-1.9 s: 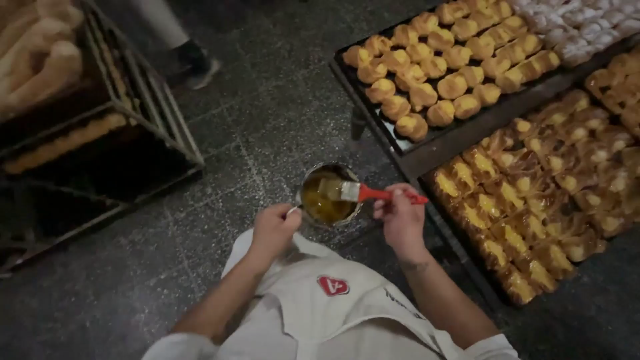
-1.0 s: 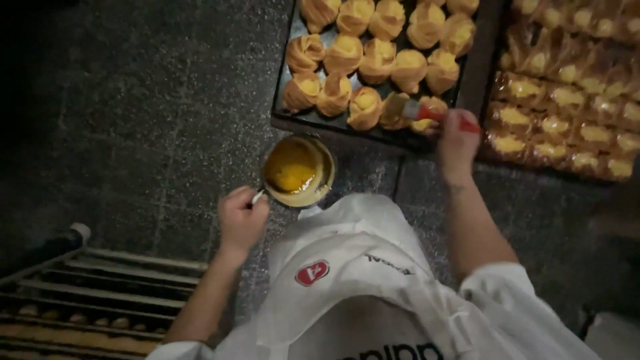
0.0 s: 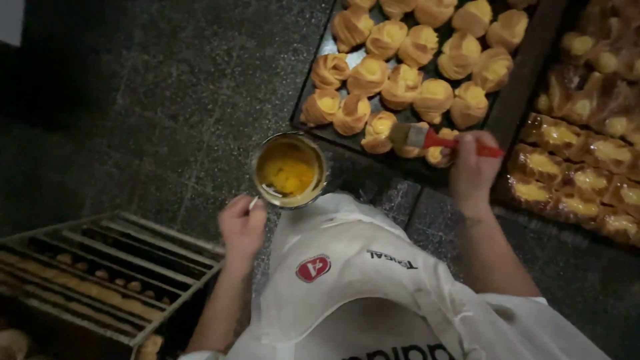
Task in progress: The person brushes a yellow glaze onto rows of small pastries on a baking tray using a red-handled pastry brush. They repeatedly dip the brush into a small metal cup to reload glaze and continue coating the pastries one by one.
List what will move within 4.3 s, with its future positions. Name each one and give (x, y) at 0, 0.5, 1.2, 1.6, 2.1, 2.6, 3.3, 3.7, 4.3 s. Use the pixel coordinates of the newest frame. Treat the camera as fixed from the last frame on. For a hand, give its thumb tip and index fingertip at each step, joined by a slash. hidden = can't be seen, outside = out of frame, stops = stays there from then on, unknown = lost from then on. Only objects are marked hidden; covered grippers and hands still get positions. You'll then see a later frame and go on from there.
small metal cup: (290, 170) (314, 142) (274, 138) (249, 138) (243, 133) (237, 121) (294, 72) (296, 55) (258, 18)
red-handled pastry brush: (440, 141) (332, 146) (408, 120) (371, 106) (373, 88) (392, 62) (346, 76) (332, 62) (449, 99)
left hand: (259, 203)/(258, 219) (297, 165)/(279, 179) (244, 163)/(237, 175) (218, 166)/(214, 179) (212, 161)/(210, 172) (205, 145)/(198, 159) (261, 90)/(249, 100) (260, 62)/(240, 69) (217, 9)/(196, 10)
right hand: (464, 136)/(456, 142) (317, 151)/(316, 145) (427, 113)/(419, 124) (379, 96)/(390, 103) (384, 77)/(393, 89) (405, 48)/(412, 65) (351, 79)/(354, 73) (349, 51)/(344, 58) (415, 114)/(447, 96)

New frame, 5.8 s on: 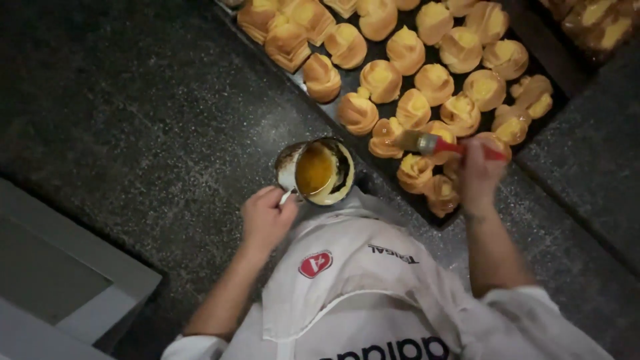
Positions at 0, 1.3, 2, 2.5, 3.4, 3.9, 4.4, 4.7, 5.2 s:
small metal cup: (316, 172) (269, 143) (300, 97) (253, 71) (257, 30) (261, 30) (283, 17) (310, 0) (332, 10)
red-handled pastry brush: (447, 147) (364, 80) (396, 44) (401, 52) (363, 47) (385, 44) (417, 3) (412, 30) (432, 5)
left hand: (292, 196)/(280, 211) (243, 169)/(235, 184) (273, 123)/(261, 137) (217, 94)/(206, 108) (211, 48)/(199, 59) (215, 45)/(203, 58) (240, 30)/(225, 42) (273, 13)/(256, 25) (296, 22)/(274, 31)
right hand: (465, 143)/(467, 147) (372, 75)/(373, 89) (428, 29)/(431, 41) (395, 30)/(391, 37) (357, 76)/(356, 63) (380, 66)/(381, 57) (410, 22)/(414, 10) (426, 46)/(415, 53) (437, 6)/(436, 5)

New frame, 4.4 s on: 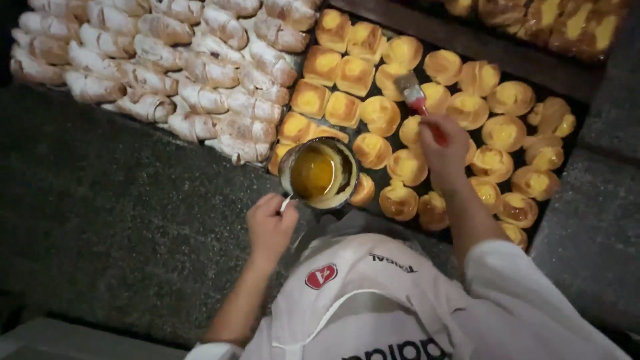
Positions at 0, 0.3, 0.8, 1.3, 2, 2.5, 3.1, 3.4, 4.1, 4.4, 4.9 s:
small metal cup: (319, 174) (339, 158) (356, 151) (326, 167) (306, 174) (318, 178) (362, 165) (366, 162) (348, 175) (327, 176) (317, 188)
red-handled pastry brush: (421, 108) (437, 154) (445, 126) (447, 51) (476, 69) (479, 92) (397, 166) (416, 164) (472, 117) (474, 116) (456, 182)
left hand: (290, 201)/(284, 216) (314, 181)/(304, 196) (332, 173)/(317, 188) (299, 196)/(290, 212) (279, 207)/(272, 222) (288, 206)/(282, 219) (342, 188)/(324, 203) (340, 184)/(325, 199) (315, 197)/(304, 211) (294, 202)/(288, 218) (282, 215)/(275, 232)
right hand: (421, 123)/(420, 115) (456, 164)/(449, 172) (449, 124)/(448, 125) (465, 48)/(457, 52) (498, 65)/(491, 72) (498, 96)/(496, 99) (393, 164)/(390, 162) (444, 153)/(440, 159) (490, 121)/(488, 130) (492, 113)/(488, 120) (468, 186)/(465, 189)

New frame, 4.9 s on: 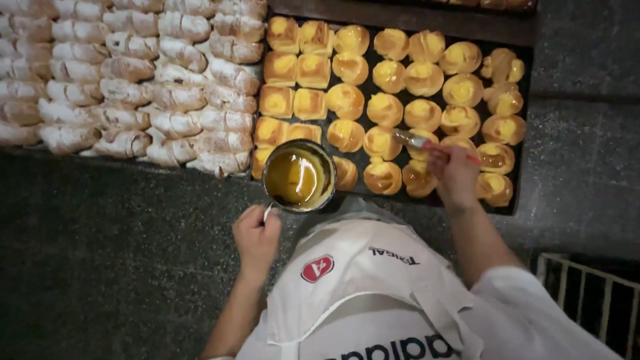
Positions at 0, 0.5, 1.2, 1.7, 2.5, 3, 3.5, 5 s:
small metal cup: (299, 176) (306, 185) (290, 196) (306, 190) (388, 184) (405, 196) (392, 203) (383, 199)
red-handled pastry brush: (432, 146) (433, 155) (423, 161) (435, 180) (417, 186) (489, 111) (474, 63) (464, 66)
left hand: (272, 210)/(269, 227) (277, 218)/(273, 234) (264, 231)/(263, 248) (273, 222)/(272, 238) (364, 206)/(350, 219) (391, 230)/(388, 246) (378, 243)/(378, 265) (367, 238)/(368, 258)
right hand: (444, 146)/(442, 150) (449, 155)/(450, 163) (423, 158)/(425, 164) (451, 172)/(451, 180) (419, 186)/(418, 187) (500, 104)/(500, 109) (494, 51)/(485, 58) (466, 73)/(461, 70)

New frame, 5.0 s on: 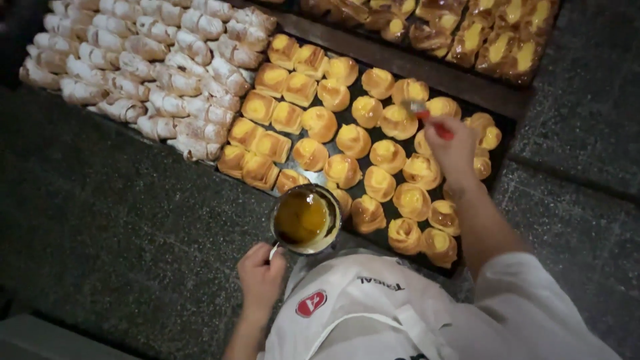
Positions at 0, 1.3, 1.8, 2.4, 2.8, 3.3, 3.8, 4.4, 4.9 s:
small metal cup: (306, 219) (331, 201) (350, 202) (315, 227) (309, 250) (296, 285) (284, 313) (339, 283) (377, 252)
red-handled pastry brush: (428, 119) (378, 198) (385, 198) (426, 145) (403, 184) (384, 245) (419, 263) (372, 298) (474, 190)
left hand: (278, 251)/(270, 269) (308, 224)/(295, 240) (329, 225)/(316, 237) (290, 260)/(285, 276) (286, 286)/(281, 307) (271, 320)/(268, 335) (259, 343)/outside (314, 305)/(303, 318) (356, 278)/(347, 290)
right hand: (428, 126)/(425, 122) (384, 209)/(380, 199) (406, 186)/(399, 187) (435, 134)/(435, 135) (405, 200)/(399, 190) (385, 276)/(383, 263) (412, 301)/(412, 285) (371, 308)/(368, 297) (501, 180)/(492, 181)

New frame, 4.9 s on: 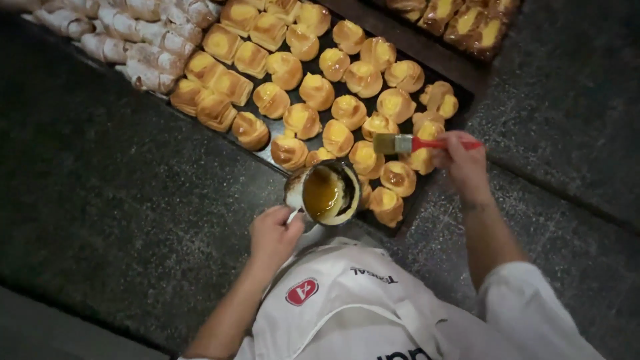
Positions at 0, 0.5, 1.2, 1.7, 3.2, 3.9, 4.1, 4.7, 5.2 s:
small metal cup: (324, 193) (322, 197) (328, 197) (328, 198) (271, 241) (337, 228) (338, 226) (314, 227) (312, 235)
red-handled pastry brush: (424, 144) (409, 125) (436, 138) (405, 190) (318, 249) (427, 202) (439, 219) (445, 175) (453, 133)
left hand: (300, 216)/(291, 227) (301, 222)/(292, 240) (307, 225)/(299, 243) (301, 226)/(295, 244) (248, 267)/(237, 278) (306, 249)/(293, 264) (306, 249)/(294, 264) (283, 254)/(277, 268) (283, 263)/(273, 282)
right hand: (449, 135)/(441, 137) (405, 140)/(405, 131) (429, 145)/(430, 135) (408, 206)/(409, 200) (323, 263)/(321, 250) (462, 205)/(445, 204) (465, 216)/(458, 219) (464, 171)/(457, 172) (469, 127)/(465, 129)

